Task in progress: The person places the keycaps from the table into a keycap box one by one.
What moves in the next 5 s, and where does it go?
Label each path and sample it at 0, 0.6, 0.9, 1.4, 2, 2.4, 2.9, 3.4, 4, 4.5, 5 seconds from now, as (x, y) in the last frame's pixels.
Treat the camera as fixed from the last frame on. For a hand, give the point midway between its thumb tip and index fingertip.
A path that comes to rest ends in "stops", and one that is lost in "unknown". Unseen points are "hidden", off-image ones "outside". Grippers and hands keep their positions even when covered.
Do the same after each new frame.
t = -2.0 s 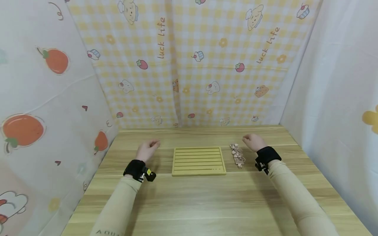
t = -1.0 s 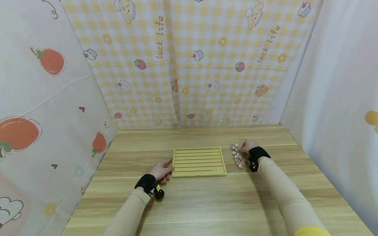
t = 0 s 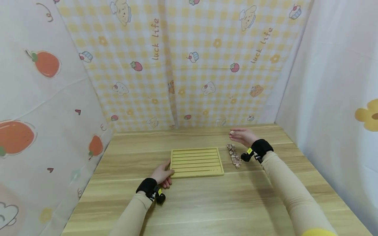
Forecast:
small cream keycap: (232, 132) (189, 142) (179, 149) (174, 151) stops
small cream keycap: hidden hidden hidden hidden hidden hidden hidden hidden hidden (221, 134) (212, 132)
right hand: (231, 132) (185, 143) (177, 150) (173, 153) (173, 153) (173, 153) (179, 150) (226, 142) (224, 147) (220, 132) (212, 132)

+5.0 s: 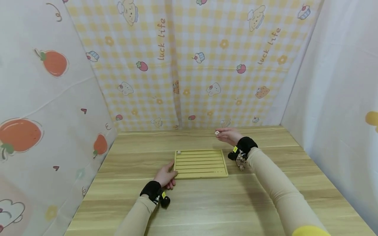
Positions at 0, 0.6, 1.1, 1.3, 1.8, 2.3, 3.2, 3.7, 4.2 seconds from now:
small cream keycap: (217, 133) (201, 140) (186, 150) stops
right hand: (217, 133) (199, 141) (184, 152) (182, 154) (182, 154) (183, 154) (183, 154) (190, 147) (231, 146)

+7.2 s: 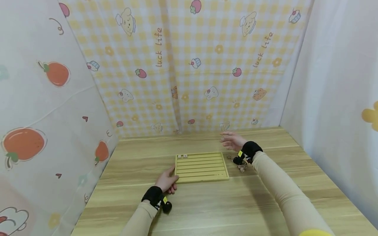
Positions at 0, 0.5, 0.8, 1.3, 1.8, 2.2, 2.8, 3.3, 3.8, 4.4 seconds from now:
small cream keycap: (222, 134) (219, 139) (212, 140) (204, 140) (203, 143) (203, 142) (197, 146) (191, 153) stops
right hand: (221, 136) (216, 139) (209, 141) (202, 142) (200, 145) (200, 146) (194, 148) (189, 155) stops

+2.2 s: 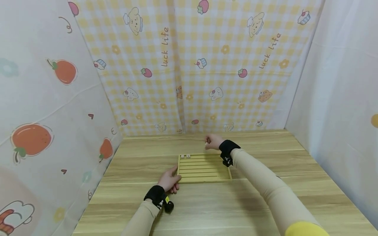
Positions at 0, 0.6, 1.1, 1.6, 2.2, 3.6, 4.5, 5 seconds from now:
small cream keycap: (207, 143) (200, 146) (195, 153) stops
small cream keycap: hidden (242, 153) (242, 153) (242, 153) (242, 153) hidden (242, 149) (235, 144)
right hand: (204, 146) (197, 149) (193, 155) (191, 157) (192, 157) (238, 151) (241, 144) (235, 144)

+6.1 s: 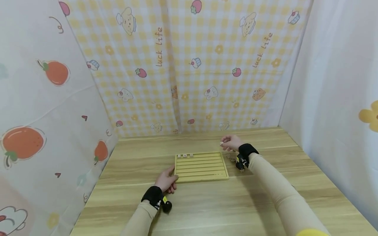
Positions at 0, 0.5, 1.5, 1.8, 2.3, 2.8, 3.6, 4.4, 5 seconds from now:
small cream keycap: (221, 143) (205, 150) (197, 155) stops
small cream keycap: hidden hidden (234, 149) (234, 149) (234, 149) hidden hidden (237, 150) (219, 140)
right hand: (220, 144) (203, 151) (194, 156) (194, 156) (200, 152) (231, 149) (236, 150) (236, 151) (217, 141)

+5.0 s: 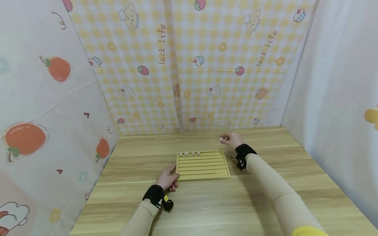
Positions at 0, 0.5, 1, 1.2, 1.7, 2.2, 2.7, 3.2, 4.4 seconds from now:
small cream keycap: (221, 139) (218, 139) (216, 138) (214, 139) (205, 150) stops
right hand: (219, 139) (215, 139) (213, 139) (211, 140) (203, 151) stops

